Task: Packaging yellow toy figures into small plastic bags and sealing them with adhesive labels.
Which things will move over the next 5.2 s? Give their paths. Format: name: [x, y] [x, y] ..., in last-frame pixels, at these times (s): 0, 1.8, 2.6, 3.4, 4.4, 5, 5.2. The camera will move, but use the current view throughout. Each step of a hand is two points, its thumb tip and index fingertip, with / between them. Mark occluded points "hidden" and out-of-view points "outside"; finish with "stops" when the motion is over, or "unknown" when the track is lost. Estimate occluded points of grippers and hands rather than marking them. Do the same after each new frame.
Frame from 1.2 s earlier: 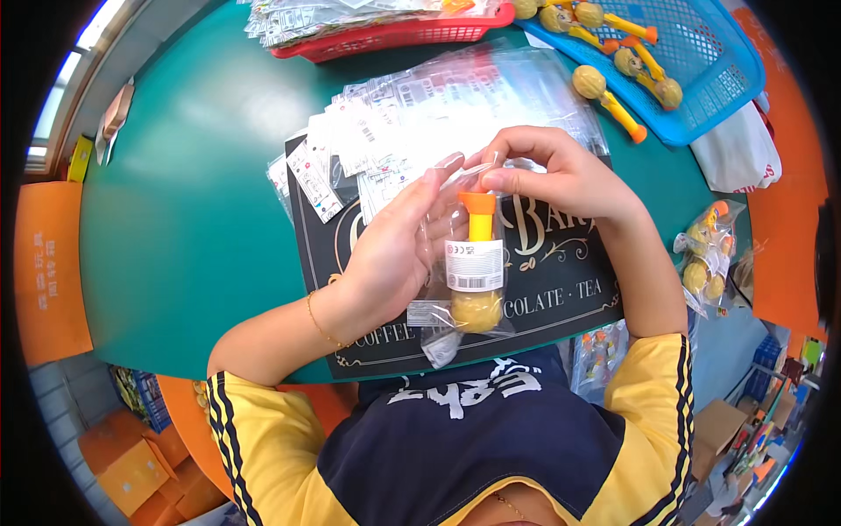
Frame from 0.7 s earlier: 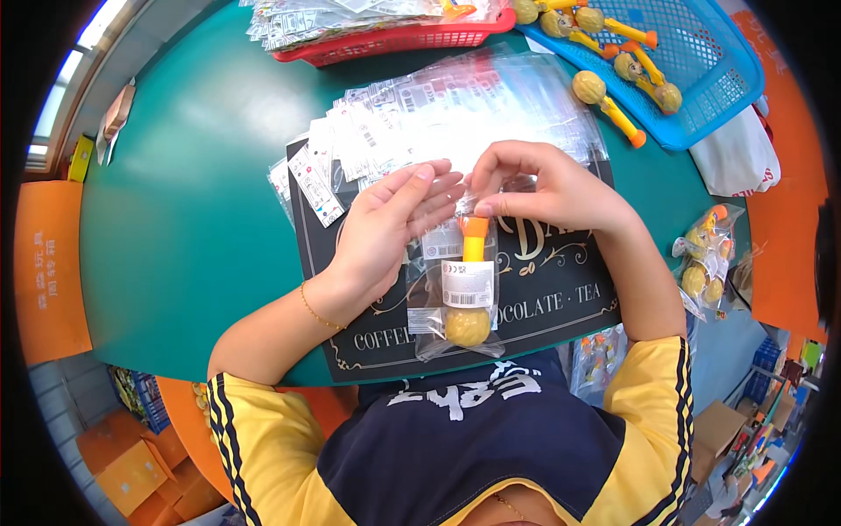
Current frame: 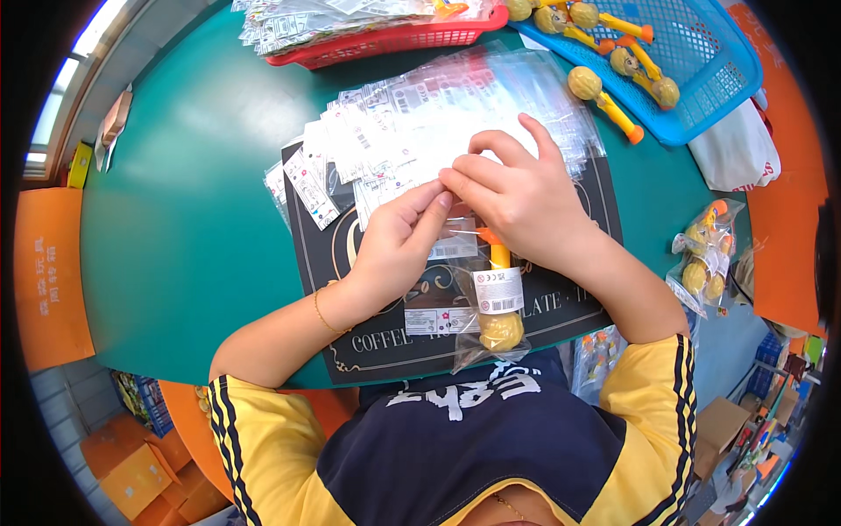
yellow toy figure in clear bag: [498, 289] [499, 263] [496, 256] [477, 260] [475, 263] [479, 265] [488, 257]
left hand: [445, 198]/[461, 185] [419, 168]/[447, 163] [437, 184]/[445, 163] [439, 197]/[433, 198] [438, 205]/[440, 187] [442, 200]/[451, 188] [435, 199]/[441, 194]
right hand: [473, 201]/[455, 177] [604, 357]/[604, 355] [514, 174]/[509, 175] [505, 194]/[501, 193] [501, 199]/[496, 192] [501, 197]/[498, 198] [502, 193]/[503, 195]

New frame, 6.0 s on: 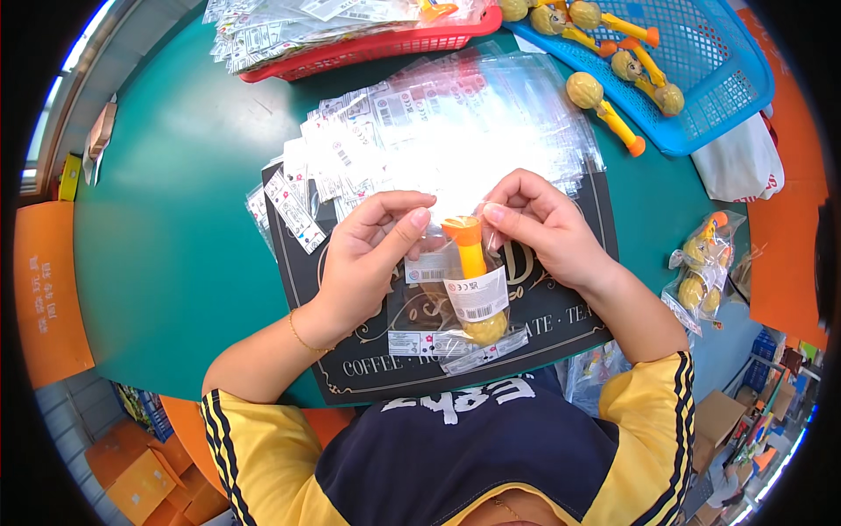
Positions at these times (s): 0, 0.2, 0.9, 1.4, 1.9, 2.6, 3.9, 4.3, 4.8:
yellow toy figure in clear bag: [476, 285] [475, 297] [474, 292] [474, 289] [470, 289] [470, 295] [449, 281] stops
left hand: [419, 221]/[430, 203] [428, 227]/[441, 207] [424, 219]/[436, 199] [425, 221]/[436, 205] [435, 224]/[442, 207] [442, 240]/[441, 231] [404, 206]/[399, 216] [407, 214]/[411, 219] [408, 204]/[420, 208]
right hand: [494, 213]/[489, 210] [497, 219]/[481, 208] [495, 216]/[487, 213] [494, 208]/[484, 209] [496, 216]/[493, 214] [492, 226]/[490, 218] [509, 221]/[505, 237] [517, 226]/[511, 241] [518, 233]/[513, 246]

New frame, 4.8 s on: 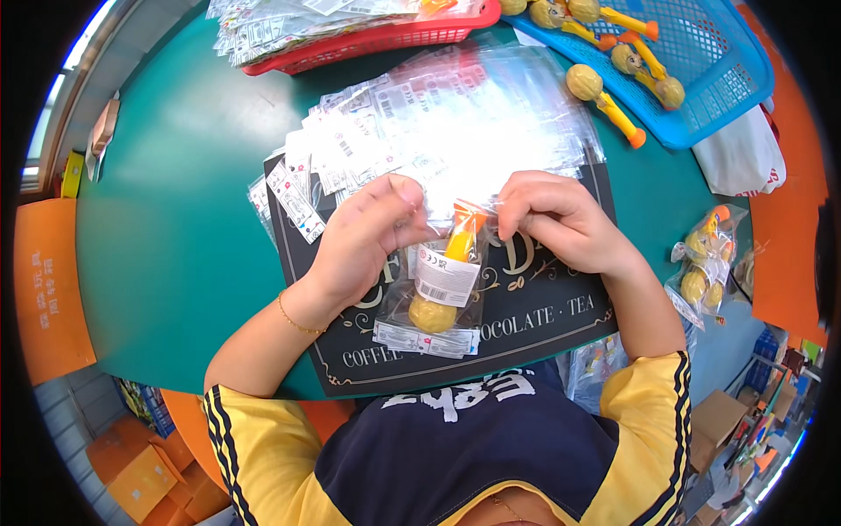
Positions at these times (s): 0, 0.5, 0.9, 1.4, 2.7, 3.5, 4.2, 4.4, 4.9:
yellow toy figure in clear bag: [447, 271] [441, 257] [448, 257] [451, 261] [662, 264] hidden hidden hidden hidden
yellow toy figure with orange base: [603, 103] [603, 103] [603, 103] [603, 103] [603, 103] [603, 103] [450, 130] [454, 127] [446, 142]
clear plastic bag with barcode label: [421, 292] [421, 292] [421, 292] [421, 292] [421, 292] [421, 292] [421, 292] [460, 306] [459, 308]
left hand: [407, 194]/[420, 197] [411, 195]/[412, 179] [407, 194]/[411, 180] [411, 201]/[416, 185] [444, 242]/[447, 199] [421, 196]/[421, 156] [434, 223]/[439, 186] [435, 221]/[433, 200] [443, 226]/[432, 199]
right hand: [518, 222]/[513, 235] [510, 203]/[493, 156] [501, 210]/[494, 212] [498, 200]/[477, 201] [666, 223]/[686, 201] [635, 148]/[646, 121] [474, 132]/[459, 135] [480, 127]/[468, 129] [471, 139]/[460, 141]

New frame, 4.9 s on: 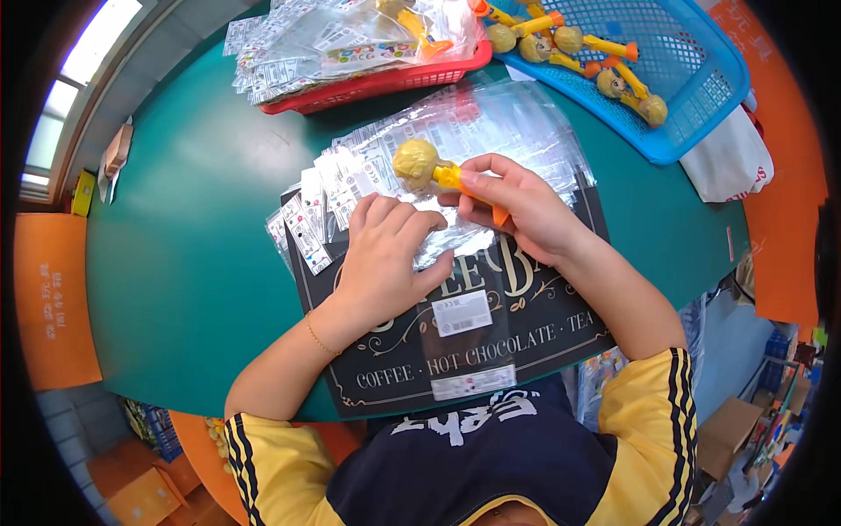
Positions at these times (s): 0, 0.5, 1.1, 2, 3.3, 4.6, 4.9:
yellow toy figure with orange base: [447, 176] [450, 180] [445, 184] [519, 201] [492, 254] [461, 275] [458, 277]
clear plastic bag with barcode label: [464, 327] [498, 318] [500, 321] [431, 329] [419, 344] [405, 352] [403, 352]
left hand: [447, 254]/[437, 230] [451, 266]/[436, 245] [444, 252]/[432, 245] [443, 253]/[443, 246] [449, 245]/[466, 233] [439, 259]/[450, 205] [434, 252]/[438, 196]
right hand: [469, 173]/[460, 175] [471, 182]/[462, 179] [470, 185]/[458, 178] [533, 209]/[533, 190] [511, 278]/[506, 250] [478, 273]/[468, 246] [480, 269]/[468, 245]

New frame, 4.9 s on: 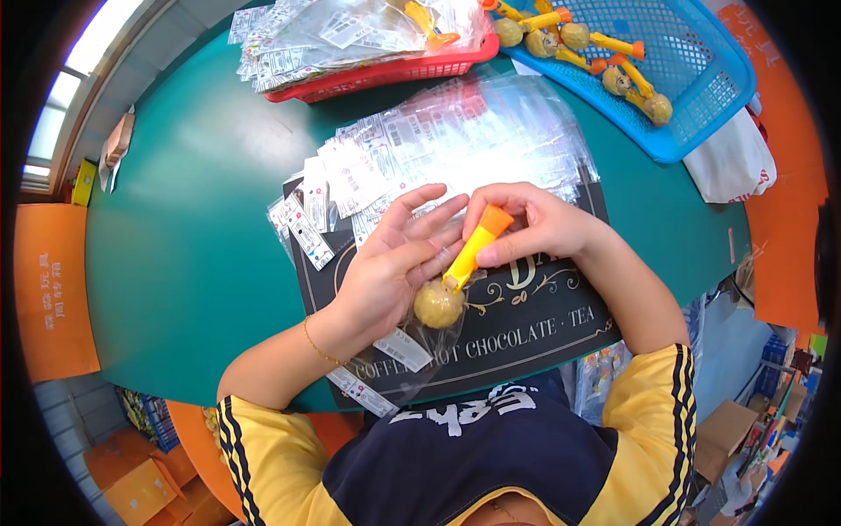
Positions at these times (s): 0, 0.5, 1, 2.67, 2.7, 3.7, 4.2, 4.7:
yellow toy figure with orange base: [461, 268] [466, 251] [463, 248] [440, 255] [440, 256] [414, 294] [425, 264] [427, 285]
clear plastic bag with barcode label: [405, 342] [400, 339] [392, 338] [400, 323] [400, 323] [393, 336] [409, 315] [410, 324]
left hand: [437, 242]/[443, 187] [444, 244]/[438, 185] [404, 266]/[427, 234] [426, 211]/[429, 193] [427, 212]/[429, 193] [429, 211]/[429, 187] [415, 199]/[434, 199] [422, 207]/[448, 213]
right hand: [483, 261]/[471, 237] [491, 259]/[478, 231] [486, 254]/[476, 228] [492, 217]/[466, 179] [497, 211]/[471, 176] [457, 266]/[446, 245] [483, 217]/[469, 211] [478, 219]/[466, 224]

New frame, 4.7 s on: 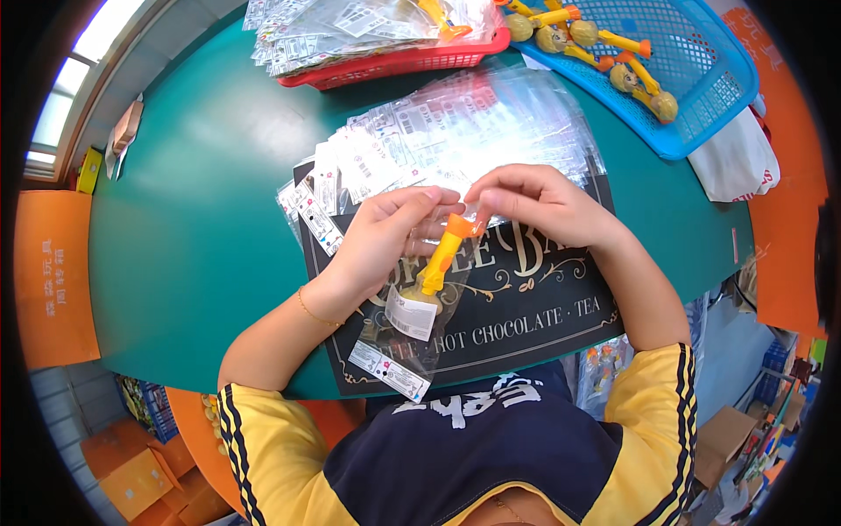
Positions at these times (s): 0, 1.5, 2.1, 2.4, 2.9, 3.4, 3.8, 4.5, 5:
yellow toy figure with orange base: [435, 270] [422, 297] [430, 305] [425, 317] [427, 317] [429, 306] [437, 294] [455, 268] [462, 270]
clear plastic bag with barcode label: [417, 309] [413, 311] [421, 322] [415, 331] [417, 328] [415, 317] [428, 304] [456, 288] [462, 290]
left hand: [431, 192]/[457, 200] [438, 188]/[464, 193] [463, 220]/[477, 211] [473, 231]/[483, 215] [461, 218]/[475, 205] [439, 197]/[459, 194] [408, 182]/[434, 178] [395, 172]/[422, 171] [428, 195]/[429, 193]
right hand: [486, 204]/[475, 211] [498, 212]/[480, 222] [487, 273]/[477, 246] [479, 293]/[466, 267] [484, 285]/[460, 262] [492, 249]/[467, 245] [485, 215]/[488, 185] [479, 201]/[482, 207] [479, 206]/[487, 208]

